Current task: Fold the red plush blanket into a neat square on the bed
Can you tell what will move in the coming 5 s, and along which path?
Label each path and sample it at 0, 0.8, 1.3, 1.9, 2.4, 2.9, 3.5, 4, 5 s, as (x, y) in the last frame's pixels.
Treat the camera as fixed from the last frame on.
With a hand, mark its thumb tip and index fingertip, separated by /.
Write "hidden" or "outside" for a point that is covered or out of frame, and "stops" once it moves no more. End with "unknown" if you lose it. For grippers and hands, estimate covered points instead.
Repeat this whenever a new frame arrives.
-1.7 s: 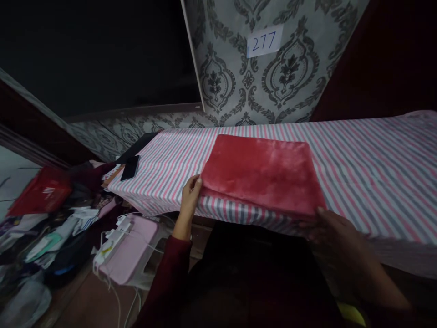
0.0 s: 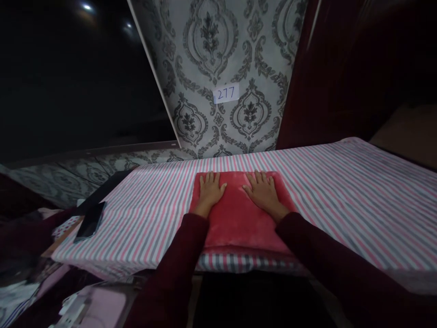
red plush blanket: (240, 210) (240, 210) (239, 206) (243, 200) stops
left hand: (224, 183)/(217, 173) (222, 181)/(213, 173) (206, 191)/(196, 181) (205, 191)/(199, 185) (229, 197)/(230, 184) (231, 198)/(230, 188) (245, 184)/(245, 174) (245, 184)/(245, 173) (219, 189)/(219, 177)
right hand: (244, 185)/(248, 174) (243, 185)/(247, 174) (267, 186)/(274, 174) (276, 176)/(276, 163) (234, 213)/(233, 197) (233, 216)/(233, 200) (233, 217)/(229, 202) (240, 233)/(233, 216) (214, 252)/(207, 229)

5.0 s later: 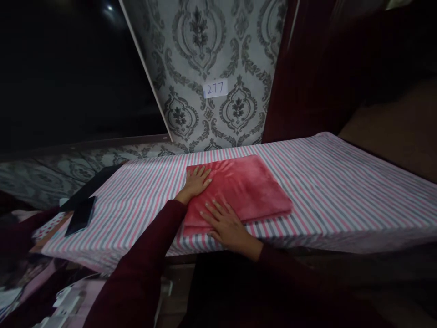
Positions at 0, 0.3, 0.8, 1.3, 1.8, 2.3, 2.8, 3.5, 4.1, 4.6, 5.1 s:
left hand: (210, 179)/(210, 170) (226, 172)/(225, 162) (256, 168)/(256, 160) (256, 169)/(255, 160) (235, 162)/(235, 158) (227, 174)/(228, 165) (226, 173)/(226, 164) (206, 180)/(208, 171) (206, 178)/(207, 168) (200, 180)/(202, 173) (200, 180)/(202, 172)
right hand: (207, 234)/(200, 215) (239, 206)/(233, 193) (248, 201)/(244, 188) (253, 209)/(247, 196) (242, 201)/(235, 188) (224, 212)/(218, 199) (233, 226)/(226, 211) (199, 223)/(194, 207) (208, 240)/(199, 223) (186, 229)/(182, 217) (195, 250)/(185, 231)

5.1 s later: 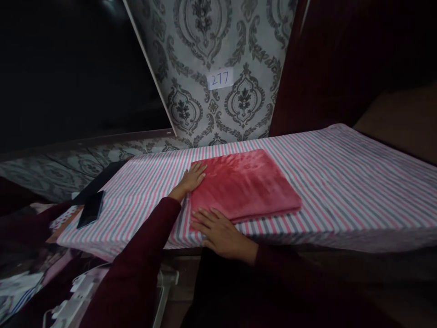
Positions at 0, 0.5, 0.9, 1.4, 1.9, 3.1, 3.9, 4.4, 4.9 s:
left hand: (205, 174)/(206, 166) (232, 169)/(232, 160) (231, 171)/(231, 162) (243, 164)/(244, 155) (264, 167)/(266, 159) (219, 190)/(213, 175) (221, 199)/(218, 184) (226, 217)/(222, 199) (224, 218)/(223, 205)
right hand: (201, 244)/(190, 226) (231, 203)/(225, 189) (232, 208)/(227, 193) (258, 201)/(250, 187) (258, 197)/(254, 184) (245, 179)/(243, 167) (240, 179)/(235, 170) (199, 180)/(196, 169) (198, 181)/(197, 170)

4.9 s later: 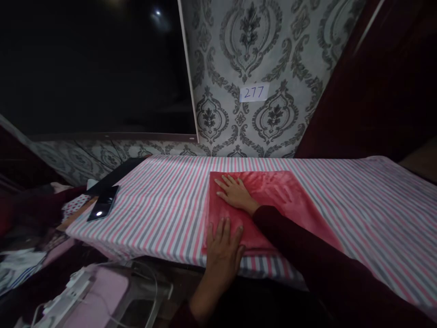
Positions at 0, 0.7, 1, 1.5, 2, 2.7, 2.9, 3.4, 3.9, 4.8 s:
left hand: (242, 242)/(242, 226) (274, 248)/(272, 223) (270, 249)/(271, 226) (264, 248)/(270, 228) unknown
right hand: (216, 192)/(215, 180) (245, 188)/(242, 177) (244, 190)/(242, 178) (250, 188)/(248, 175) (269, 199)/(269, 187) (271, 207)/(270, 195) (281, 225)/(278, 209) (265, 218)/(259, 201) (251, 226)/(248, 207) (214, 231)/(210, 212)

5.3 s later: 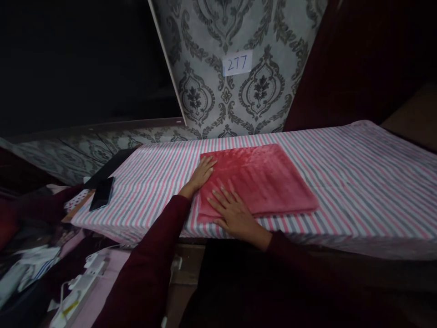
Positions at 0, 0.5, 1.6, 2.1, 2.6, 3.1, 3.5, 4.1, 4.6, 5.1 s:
left hand: (212, 168)/(216, 161) (203, 175)/(199, 169) unknown
right hand: (211, 221)/(207, 200) (300, 194)/(292, 180) (290, 178)/(289, 170) (282, 164)/(287, 151) (266, 124)/(271, 118) (289, 144)/(279, 146) (293, 143)/(277, 139) (241, 147)/(235, 141) (243, 157)/(242, 151) (260, 153)/(259, 149)

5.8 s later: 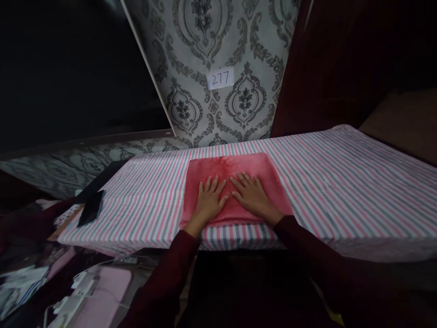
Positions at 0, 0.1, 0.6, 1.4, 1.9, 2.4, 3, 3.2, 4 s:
left hand: (227, 197)/(226, 182) (222, 196)/(221, 181) (202, 198)/(198, 185) (204, 175)/(201, 166) (205, 173)/(201, 166) (205, 172)/(201, 164) (212, 190)/(209, 178) (212, 190)/(209, 178) (219, 169)/(219, 160)
right hand: (232, 192)/(230, 180) (239, 191)/(237, 178) (263, 190)/(262, 178) (213, 174)/(212, 165) (257, 162)/(258, 157) (245, 172)/(246, 162) (238, 197)/(240, 183) (263, 197)/(266, 183) (230, 168)/(228, 161)

